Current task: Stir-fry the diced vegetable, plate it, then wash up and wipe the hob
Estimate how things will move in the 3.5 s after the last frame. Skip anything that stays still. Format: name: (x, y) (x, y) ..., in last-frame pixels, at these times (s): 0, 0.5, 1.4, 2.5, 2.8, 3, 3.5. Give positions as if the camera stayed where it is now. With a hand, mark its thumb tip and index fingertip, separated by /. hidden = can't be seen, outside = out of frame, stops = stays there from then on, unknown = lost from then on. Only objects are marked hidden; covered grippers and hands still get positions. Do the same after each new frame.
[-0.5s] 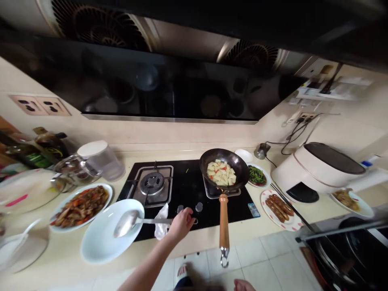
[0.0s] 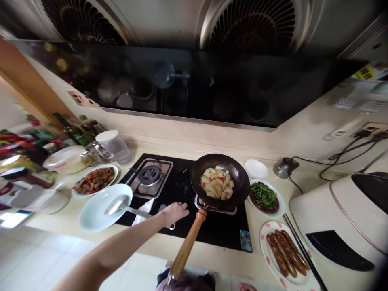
pale blue deep plate: (105, 207) (105, 207) (110, 206) (167, 208) (162, 205) (163, 200) (168, 207)
metal spatula with wooden handle: (137, 212) (137, 212) (142, 207) (252, 172) (240, 177) (238, 186) (243, 185)
left hand: (172, 224)/(185, 216) (182, 224)/(187, 218) (92, 226)/(90, 224) (157, 232)/(155, 220) (152, 227)/(149, 216) (153, 220)/(149, 210) (156, 226)/(152, 213)

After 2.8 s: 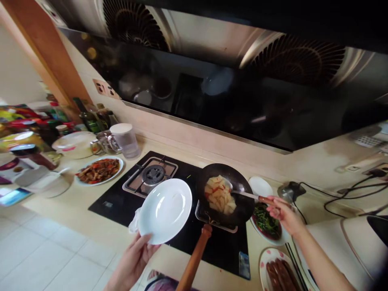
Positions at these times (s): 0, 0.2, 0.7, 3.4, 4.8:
pale blue deep plate: (166, 211) (167, 206) (171, 214) (203, 183) (182, 191)
metal spatula with wooden handle: (250, 196) (250, 207) (255, 206) (265, 211) (247, 213)
diced pale vegetable with chili: (219, 195) (219, 193) (217, 194) (204, 183) (184, 192)
left hand: (153, 235)/(151, 221) (155, 227)/(152, 214) (158, 234)/(154, 219) (194, 194)/(191, 185) (170, 206)/(168, 194)
right hand: (273, 196)/(270, 196) (266, 230)/(258, 224) (274, 201)/(271, 203) (290, 256)/(284, 241) (264, 227)/(263, 225)

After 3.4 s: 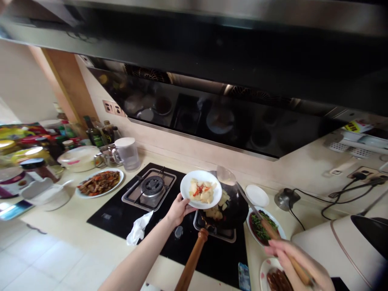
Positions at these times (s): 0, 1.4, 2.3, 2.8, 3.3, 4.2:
pale blue deep plate: (201, 190) (181, 198) (216, 200) (213, 199) (203, 197) (170, 203)
metal spatula with wooden handle: (255, 210) (242, 216) hidden hidden (265, 214) (238, 211)
diced pale vegetable with chili: (202, 192) (183, 200) (215, 200) (213, 198) (204, 197) (171, 203)
left hand: (192, 200)/(189, 192) (169, 211)/(167, 201) (205, 209)/(203, 201) (203, 208)/(201, 199) (193, 209)/(190, 199) (157, 220)/(154, 209)
right hand: (277, 249)/(272, 237) (257, 228)/(257, 228) unknown

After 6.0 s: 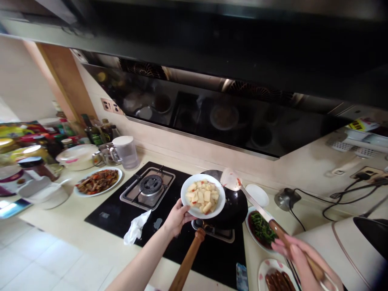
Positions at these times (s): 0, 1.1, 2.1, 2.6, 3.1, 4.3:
pale blue deep plate: (203, 196) (169, 208) (189, 201) (195, 201) (189, 201) (165, 223)
metal spatula with wooden handle: (264, 214) (259, 201) (246, 210) (249, 209) (253, 208) (236, 196)
diced pale vegetable with chili: (202, 196) (169, 207) (189, 201) (195, 202) (188, 201) (165, 223)
left hand: (191, 208)/(189, 199) (157, 225)/(153, 212) (178, 214)/(175, 203) (184, 213)/(182, 203) (176, 215)/(174, 204) (153, 242)/(145, 229)
right hand: (286, 238)/(281, 232) (268, 189)/(265, 193) (280, 229)/(276, 223) unknown

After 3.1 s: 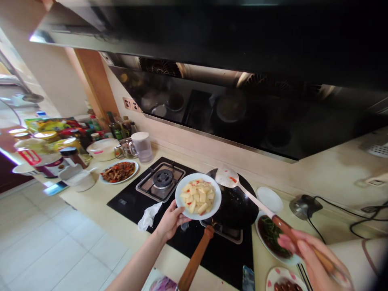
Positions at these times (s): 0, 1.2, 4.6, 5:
pale blue deep plate: (198, 196) (175, 214) (149, 217) (75, 261)
metal spatula with wooden handle: (266, 210) (247, 197) hidden (225, 214)
diced pale vegetable with chili: (198, 196) (175, 214) (149, 217) (75, 260)
left hand: (186, 208)/(184, 198) (164, 230)/(157, 218) (134, 240)/(132, 226) outside/(45, 286)
right hand: (294, 235)/(287, 228) (265, 189)/(262, 189) unknown

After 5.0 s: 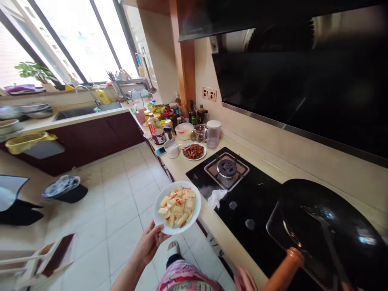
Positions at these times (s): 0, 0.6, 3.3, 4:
pale blue deep plate: (178, 208) (155, 185) (165, 157) (165, 157)
diced pale vegetable with chili: (178, 207) (156, 185) (166, 157) (166, 157)
crumpled white tissue: (216, 198) (193, 186) hidden (189, 130)
smartphone: (160, 151) (160, 151) (160, 142) (158, 143)
small white plastic container: (172, 150) (172, 150) (176, 136) (177, 133)
left hand: (165, 225)/(162, 213) (143, 195)/(145, 188) (160, 146)/(163, 144) (173, 138)/(176, 134)

